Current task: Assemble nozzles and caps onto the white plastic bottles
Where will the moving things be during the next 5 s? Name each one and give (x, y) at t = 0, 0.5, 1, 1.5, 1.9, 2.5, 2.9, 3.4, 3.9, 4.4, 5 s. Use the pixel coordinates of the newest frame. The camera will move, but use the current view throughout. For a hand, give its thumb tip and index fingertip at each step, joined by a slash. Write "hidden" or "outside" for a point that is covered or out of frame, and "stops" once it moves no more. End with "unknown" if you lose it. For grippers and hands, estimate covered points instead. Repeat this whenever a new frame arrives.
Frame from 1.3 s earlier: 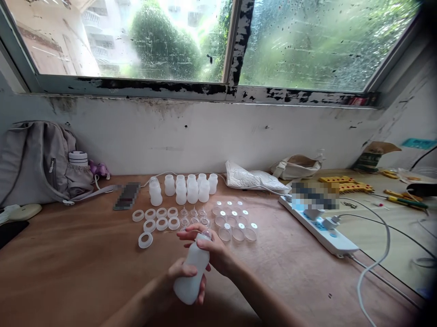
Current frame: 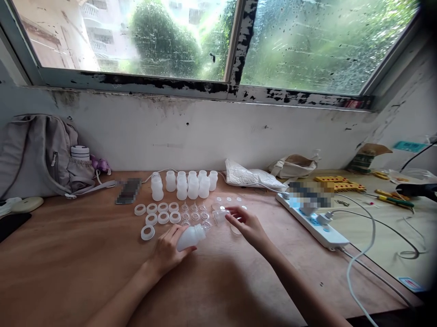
white plastic bottle: (188, 238) (188, 240) (191, 253) (194, 262) (197, 254) (195, 244) (195, 242) (181, 193) (172, 188) stops
white collar with clear nozzle: (201, 232) (202, 233) (207, 249) (211, 254) (212, 245) (196, 231) (196, 228) (179, 181) hidden hidden hidden
clear plastic cap: (223, 218) (215, 226) (214, 247) (217, 253) (219, 242) (195, 227) (196, 224) (178, 176) hidden hidden hidden
left hand: (193, 247)/(191, 228) (193, 249)/(193, 228) (195, 264)/(197, 241) (197, 273)/(200, 249) (203, 265)/(202, 241) (198, 252)/(191, 233) (194, 234)/(190, 215) (182, 179)/(178, 173) (176, 174)/(172, 171) (173, 176)/(170, 173) (181, 187)/(180, 181)
right hand: (225, 216)/(223, 212) (212, 227)/(211, 227) (210, 227)/(208, 242) (212, 235)/(211, 253) (217, 223)/(209, 239) (218, 225)/(207, 228) (219, 220)/(211, 224) (217, 220)/(209, 225) (219, 219)/(211, 223) (216, 219)/(209, 225) (213, 223)/(211, 226)

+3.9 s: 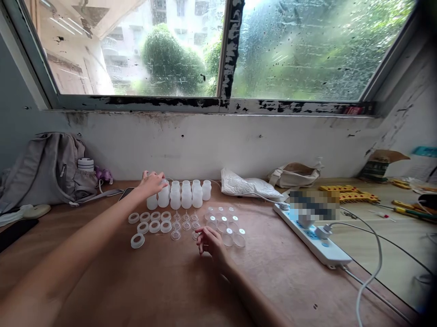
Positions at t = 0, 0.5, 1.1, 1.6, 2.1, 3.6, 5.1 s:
white screw ring: (166, 226) (166, 226) (166, 226) (166, 226) (182, 240) (186, 248) (185, 248)
clear nipple nozzle: (196, 234) (196, 234) (196, 234) (196, 234) (197, 236) (186, 247) (185, 246)
left hand: (167, 183)/(165, 180) (165, 186)/(163, 182) (170, 196)/(171, 190) (169, 228)/(168, 220) (182, 246)/(181, 232) (182, 248)/(186, 241) (185, 252)/(187, 246)
right hand: (204, 228)/(197, 233) (201, 229)/(195, 234) (200, 232)/(199, 236) (201, 238)/(198, 229) (198, 238)/(197, 232) (187, 244)/(189, 243) (185, 246)/(187, 245)

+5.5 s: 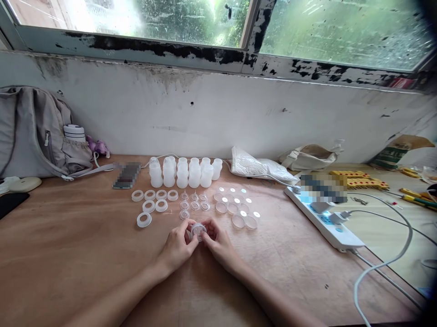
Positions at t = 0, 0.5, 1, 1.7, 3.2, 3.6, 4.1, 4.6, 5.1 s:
white plastic bottle: (182, 177) (182, 177) (182, 177) (182, 177) (182, 178) (182, 178) (174, 224) (179, 219) (185, 230)
white screw ring: (198, 232) (199, 234) (198, 239) (194, 232) (207, 225) (205, 225) (206, 222) (207, 218) (205, 217)
clear nipple nozzle: (199, 230) (200, 233) (199, 237) (198, 231) (211, 223) (209, 223) (211, 221) (212, 219) (210, 216)
left hand: (197, 235)/(198, 228) (200, 235)/(200, 232) (197, 233)/(197, 237) (194, 229)/(195, 227) (186, 174)/(183, 168) (181, 175)/(179, 174) (166, 222)/(168, 218) (184, 224)/(174, 205) (189, 237)/(185, 220)
right hand: (200, 231)/(200, 229) (201, 232)/(202, 233) (198, 233)/(203, 237) (205, 226)/(200, 218) (215, 213)/(217, 225) (214, 214)/(215, 225) (215, 215)/(214, 220) (216, 215)/(215, 218) (215, 214)/(214, 214)

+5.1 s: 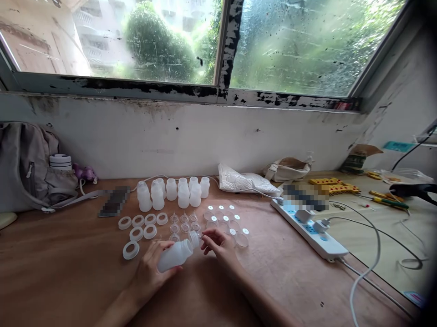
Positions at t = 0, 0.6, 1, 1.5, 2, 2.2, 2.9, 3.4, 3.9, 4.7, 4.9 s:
white plastic bottle: (174, 256) (170, 256) (170, 257) (171, 261) (171, 263) (171, 263) (178, 263) (188, 291) (195, 278) (176, 254) (176, 254)
white screw ring: (194, 240) (188, 246) (188, 248) (189, 252) (189, 255) (189, 255) (193, 251) (199, 252) (200, 251) (186, 242) (185, 242)
clear nipple nozzle: (199, 238) (194, 245) (195, 246) (196, 250) (196, 253) (196, 254) (199, 248) (202, 243) (197, 240) (192, 236) (190, 235)
clear plastic cap: (229, 239) (229, 239) (229, 239) (229, 239) (229, 239) (229, 239) (229, 239) (229, 239) (229, 239) (228, 238) (224, 230)
left hand: (177, 265)/(174, 245) (174, 263)/(174, 244) (174, 264)/(174, 244) (175, 268)/(176, 247) (176, 271)/(177, 249) (176, 271)/(177, 250) (184, 272)/(183, 250) (193, 301)/(205, 285) (202, 289)/(203, 275) (184, 261)/(179, 241) (182, 261)/(177, 241)
right hand: (203, 235)/(203, 235) (198, 240)/(199, 241) (198, 240)/(200, 246) (198, 240)/(207, 258) (197, 243)/(204, 258) (197, 247)/(205, 259) (193, 253)/(190, 245) (190, 250)/(185, 241) (194, 247)/(192, 237) (232, 237)/(225, 231) (223, 233)/(219, 226)

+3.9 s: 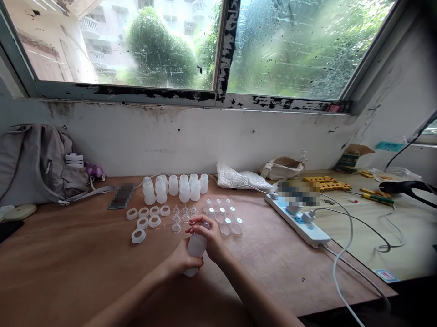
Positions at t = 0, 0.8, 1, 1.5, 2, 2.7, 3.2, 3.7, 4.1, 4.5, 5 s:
white plastic bottle: (195, 254) (179, 236) (179, 236) (178, 240) (183, 252) (184, 259) (185, 261) (185, 261) (183, 256) (184, 246) (176, 239)
white screw ring: (199, 233) (187, 228) (186, 228) (189, 234) (195, 245) (197, 252) (196, 253) (197, 252) (196, 248) (193, 234) (176, 228)
clear nipple nozzle: (197, 224) (192, 223) (191, 222) (195, 232) (201, 243) (202, 250) (202, 249) (202, 247) (202, 246) (197, 229) (176, 223)
clear plastic cap: (225, 228) (225, 228) (220, 219) (200, 230) (202, 242) (204, 249) (202, 249) (203, 248) (203, 244) (197, 227) (176, 222)
left hand: (200, 264)/(202, 253) (185, 243)/(181, 227) (184, 243)/(180, 227) (184, 247)/(182, 227) (187, 257)/(187, 233) (185, 258)/(188, 239) (184, 257)/(188, 241) (186, 258)/(189, 241) (186, 256)/(187, 236) (183, 250)/(184, 227) (183, 243)/(175, 225)
right hand: (194, 229)/(192, 222) (227, 226)/(222, 220) (219, 221)/(216, 215) (199, 228)/(199, 228) (203, 225)/(194, 239) (205, 234)/(191, 245) (203, 233)/(189, 245) (203, 232)/(191, 248) (201, 227)/(192, 239) (201, 226)/(195, 229) (198, 229)/(193, 230)

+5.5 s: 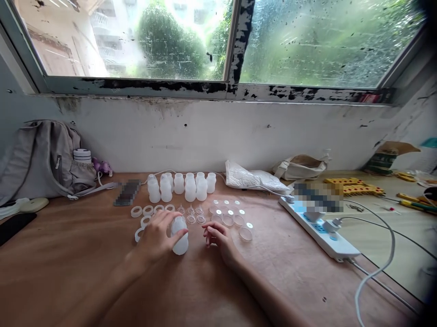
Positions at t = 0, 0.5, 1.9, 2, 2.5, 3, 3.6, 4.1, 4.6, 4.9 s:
white plastic bottle: (180, 240) (176, 185) (178, 191) stops
white screw ring: (179, 227) (174, 175) hidden hidden (178, 182) stops
clear plastic cap: (179, 223) (174, 171) hidden hidden (178, 178) stops
white screw ring: (139, 235) (139, 235) (139, 235) (139, 235) (143, 236) (165, 223) (184, 226) (186, 230) (189, 229) (192, 231)
clear nipple nozzle: (181, 228) (181, 228) (181, 228) (181, 228) (181, 228) (181, 230) (193, 228) stops
left hand: (185, 229)/(183, 216) (181, 177)/(176, 170) (181, 184)/(180, 174) (179, 191)/(179, 182) (150, 233)/(148, 220) (170, 221)/(169, 214) (180, 219)/(186, 217) (184, 221)/(190, 219) (186, 222)/(192, 220) (193, 232)/(195, 224)
right hand: (208, 228)/(204, 228) (208, 227)/(205, 228) (203, 231)/(201, 229) (203, 231)/(201, 229) (197, 240)/(193, 236) (180, 247)/(177, 233) (194, 235)/(193, 227) (190, 236)/(190, 229) (190, 230)/(192, 228) (193, 228)/(196, 230)

